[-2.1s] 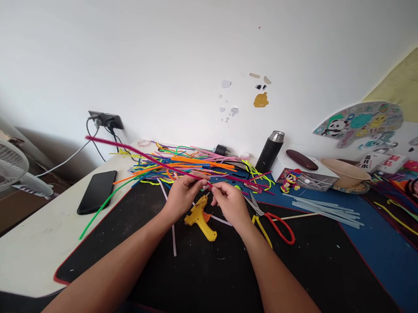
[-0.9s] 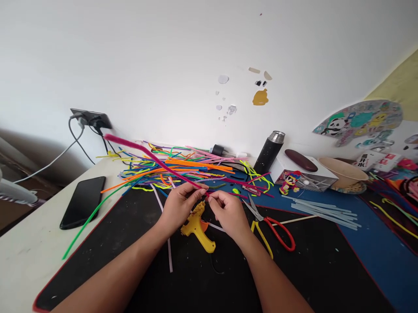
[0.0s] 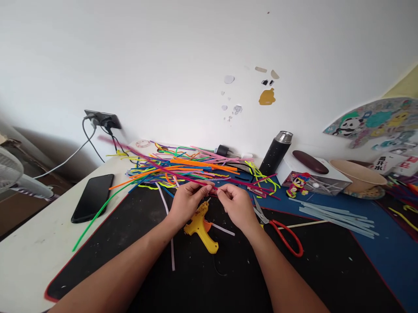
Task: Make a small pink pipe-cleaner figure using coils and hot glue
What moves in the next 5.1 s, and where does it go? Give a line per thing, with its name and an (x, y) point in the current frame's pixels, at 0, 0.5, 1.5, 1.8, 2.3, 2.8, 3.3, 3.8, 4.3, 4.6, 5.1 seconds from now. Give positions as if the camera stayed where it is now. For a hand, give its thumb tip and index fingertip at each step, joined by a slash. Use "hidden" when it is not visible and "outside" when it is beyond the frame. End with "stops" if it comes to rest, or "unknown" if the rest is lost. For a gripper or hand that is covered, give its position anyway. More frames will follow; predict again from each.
magenta pipe cleaner with coiled end: (159, 166) (216, 258) (181, 171) (181, 171) (175, 167) (177, 166) (158, 168) (153, 178) (142, 180) (138, 181) (145, 178)
left hand: (213, 186)/(214, 187) (215, 196)/(221, 197) (205, 183)/(206, 185) (206, 184)/(206, 188) (207, 184)/(206, 191) (207, 184)/(206, 190) (213, 189)/(212, 190) stops
right hand: (218, 190)/(217, 198) (214, 194)/(216, 200) (214, 189)/(211, 192) (213, 189)/(212, 193) (212, 189)/(212, 194) (213, 188)/(211, 193) (214, 188)/(213, 194) stops

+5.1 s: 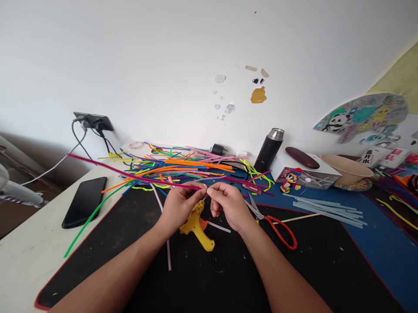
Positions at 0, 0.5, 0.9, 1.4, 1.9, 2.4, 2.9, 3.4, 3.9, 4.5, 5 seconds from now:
magenta pipe cleaner with coiled end: (138, 178) (148, 162) (174, 177) (173, 176) (169, 175) (165, 160) (189, 138) (164, 174) (178, 166) (215, 144) (165, 163)
left hand: (209, 189)/(207, 191) (206, 191)/(207, 191) (203, 184)/(203, 190) (205, 185)/(204, 191) (206, 186)/(205, 193) (202, 188)/(202, 194) (204, 189)/(203, 193) (207, 188)/(205, 193) (204, 188)/(200, 196) (205, 193)/(204, 197) (203, 186)/(197, 191)
right hand: (207, 189)/(209, 194) (206, 190)/(210, 196) (208, 185)/(208, 192) (207, 187)/(208, 192) (207, 188)/(210, 194) (207, 195)/(209, 198) (206, 196)/(207, 199) (209, 188)/(211, 194) (207, 195)/(208, 198) (206, 200)/(207, 204) (207, 190)/(208, 194)

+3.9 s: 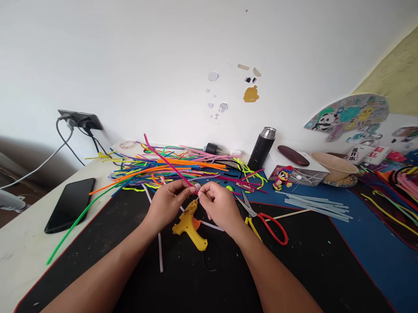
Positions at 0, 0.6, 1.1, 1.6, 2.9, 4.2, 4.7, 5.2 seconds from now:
magenta pipe cleaner with coiled end: (170, 165) (208, 143) (156, 162) (160, 167) (168, 155) (162, 178) (148, 167) (164, 155)

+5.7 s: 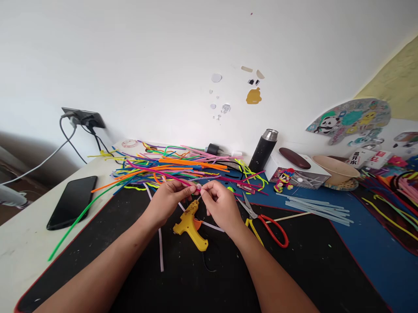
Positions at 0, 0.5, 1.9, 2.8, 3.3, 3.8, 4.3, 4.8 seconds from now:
magenta pipe cleaner with coiled end: (163, 175) (159, 176) (155, 166) (164, 174) (158, 171) (164, 175) (168, 171) (149, 160)

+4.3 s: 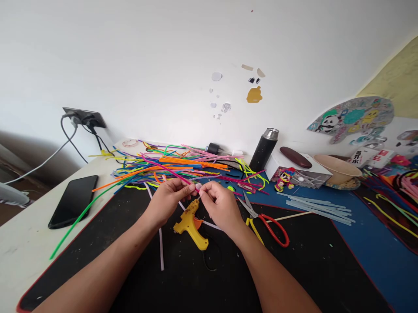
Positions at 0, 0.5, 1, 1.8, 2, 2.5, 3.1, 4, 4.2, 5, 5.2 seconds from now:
magenta pipe cleaner with coiled end: (168, 170) (149, 159) (160, 151) (164, 175) (162, 175) (163, 175) (163, 168) (159, 173) (155, 172) (161, 177) (162, 177)

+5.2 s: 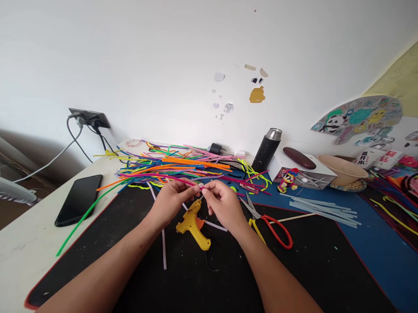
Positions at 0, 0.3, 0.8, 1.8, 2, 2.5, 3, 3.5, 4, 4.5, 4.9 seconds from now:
magenta pipe cleaner with coiled end: (165, 177) (164, 176) (156, 167) (163, 178) (161, 179) (155, 171) (148, 168) (158, 172) (158, 177) (152, 180) (152, 181)
right hand: (203, 190)/(204, 193) (204, 190)/(206, 195) (205, 194)/(206, 200) (205, 189)/(205, 193) (206, 188)/(206, 192) (205, 191)/(205, 197) (203, 201)/(203, 203) (203, 191)/(203, 195) (205, 187)/(206, 192) stops

